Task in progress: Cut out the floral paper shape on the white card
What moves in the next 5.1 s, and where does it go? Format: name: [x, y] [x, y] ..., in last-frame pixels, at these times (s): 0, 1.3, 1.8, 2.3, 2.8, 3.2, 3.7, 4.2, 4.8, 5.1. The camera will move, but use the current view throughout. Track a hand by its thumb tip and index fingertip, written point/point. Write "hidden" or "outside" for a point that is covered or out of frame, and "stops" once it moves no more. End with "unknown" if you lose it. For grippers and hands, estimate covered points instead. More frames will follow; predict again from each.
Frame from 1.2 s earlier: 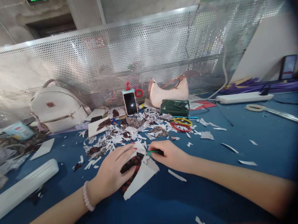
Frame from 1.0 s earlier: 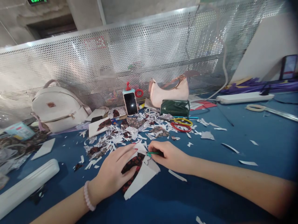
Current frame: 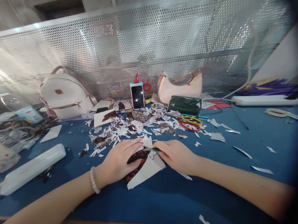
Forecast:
white card with dark floral paper: [144, 164] [141, 175] [140, 175] [139, 175] [139, 174] [140, 177] stops
green craft knife: [157, 150] [176, 127] [181, 131] [184, 134] stops
left hand: [139, 158]/[143, 146] [146, 170]/[155, 163] [145, 171]/[152, 169] [144, 170]/[152, 168] [145, 164]/[150, 161] [145, 170]/[149, 166] [145, 173]/[148, 169] [145, 172]/[147, 170] [144, 173]/[148, 169] [143, 173]/[146, 170]
right hand: [160, 151]/[156, 153] [173, 123]/[169, 120] [178, 121]/[173, 121] [180, 121]/[178, 119] [153, 164]/[151, 164] [154, 158]/[153, 163] [154, 161]/[154, 164] [153, 160]/[153, 164] stops

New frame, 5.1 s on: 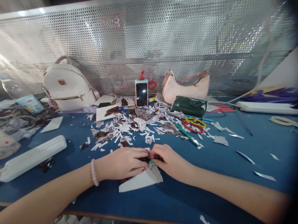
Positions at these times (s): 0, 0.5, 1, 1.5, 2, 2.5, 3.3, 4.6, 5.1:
white card with dark floral paper: [141, 174] [139, 174] [139, 176] [139, 179] [135, 178] [134, 177] [135, 177] [135, 179] [135, 180]
left hand: [146, 170]/[148, 168] [144, 171]/[147, 168] [147, 170]/[151, 166] [148, 170]/[152, 170] [149, 167]/[151, 170] [149, 164]/[150, 168] [149, 163]/[150, 168] [152, 167]/[152, 168] [151, 166]/[153, 167]
right hand: [154, 159]/[153, 162] [154, 160]/[153, 163] [154, 157]/[156, 160] [154, 157]/[156, 159] [155, 159]/[156, 160] [155, 159]/[156, 160] [156, 164]/[155, 165] outside unknown

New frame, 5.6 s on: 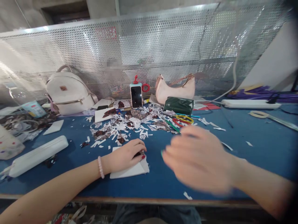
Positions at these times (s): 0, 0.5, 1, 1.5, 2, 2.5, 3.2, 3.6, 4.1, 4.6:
white card with dark floral paper: [129, 166] [129, 166] [124, 161] [124, 159] [123, 159] [123, 160] [124, 160] [121, 158] stops
scissors with red and yellow handles: [181, 120] [179, 120] [182, 116] [159, 150] [156, 153] [156, 154] [156, 154] [151, 149] [149, 151] [148, 151]
left hand: [143, 156]/[146, 156] [144, 153]/[142, 158] [137, 148]/[136, 152] [133, 158]/[134, 144] [133, 146]/[135, 148] [133, 145]/[135, 148] [137, 147]/[135, 151] [133, 143]/[132, 147] stops

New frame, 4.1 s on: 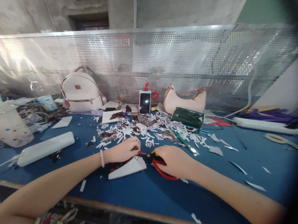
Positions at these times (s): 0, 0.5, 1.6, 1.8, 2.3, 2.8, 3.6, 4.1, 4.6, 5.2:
scissors with red and yellow handles: [156, 160] [155, 159] [153, 159] [152, 158] [151, 157] [152, 157] [155, 157] [153, 156] [160, 155] [163, 153]
right hand: [156, 162]/[158, 160] [154, 161]/[158, 161] [153, 159]/[156, 158] [153, 159]/[154, 156] [152, 158]/[153, 154] [153, 159]/[155, 157] [157, 158]/[160, 157] [155, 158]/[156, 155] [162, 156]/[164, 155] [165, 154]/[168, 155]

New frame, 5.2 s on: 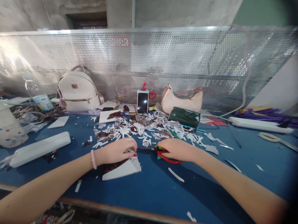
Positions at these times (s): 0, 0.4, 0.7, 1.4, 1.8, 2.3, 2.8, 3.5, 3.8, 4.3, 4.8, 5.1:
scissors with red and yellow handles: [160, 152] [161, 152] [163, 153] [143, 157] [144, 157] [145, 158] [145, 158] [144, 157] [144, 157] [142, 154] [161, 134] [161, 134]
left hand: [135, 151]/[136, 155] [134, 152]/[134, 156] [134, 151]/[134, 154] [134, 150]/[133, 154] [135, 150]/[133, 153] [135, 150]/[133, 153] [135, 149]/[133, 152] [134, 149]/[134, 152] [135, 149]/[134, 152] [133, 146]/[134, 149] [101, 119]/[102, 118] [114, 127]/[121, 117]
right hand: [161, 153]/[164, 154] [162, 153]/[165, 154] [164, 155]/[169, 156] [151, 157]/[157, 157] [150, 157]/[155, 157] [151, 157]/[155, 156] [151, 157]/[154, 155] [152, 156]/[154, 154] [150, 157]/[152, 154] [152, 156]/[153, 154] [163, 135]/[165, 132] [165, 133]/[165, 130]

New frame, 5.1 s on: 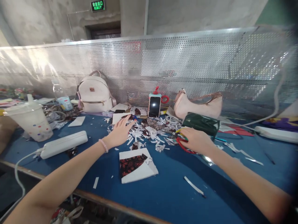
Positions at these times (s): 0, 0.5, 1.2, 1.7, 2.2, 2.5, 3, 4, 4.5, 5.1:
white card with dark floral paper: [136, 165] [136, 165] [137, 165] [137, 166] [138, 165] [138, 158] [140, 163] [140, 168] [146, 141] [150, 153]
green craft knife: [205, 158] [205, 158] [205, 158] [205, 158] [205, 151] [189, 133] [177, 151] [175, 157] [192, 139] [202, 140]
scissors with red and yellow handles: [182, 139] [187, 139] [199, 137] [209, 139] stops
left hand: [128, 129]/[135, 119] [136, 138]/[140, 132] [144, 150]/[146, 146] [145, 163]/[148, 150] [147, 158]/[149, 148] [145, 149]/[147, 137] [149, 150]/[145, 152] [150, 157]/[152, 156] [142, 135]/[139, 135] [149, 145]/[148, 138]
right hand: [180, 138]/[180, 135] [183, 137]/[186, 138] [192, 135]/[195, 137] [187, 137]/[191, 141] [189, 140]/[190, 141] [184, 136]/[185, 136] [169, 152]/[166, 149] [168, 155]/[166, 155] [176, 141]/[171, 138] [177, 140]/[174, 137]

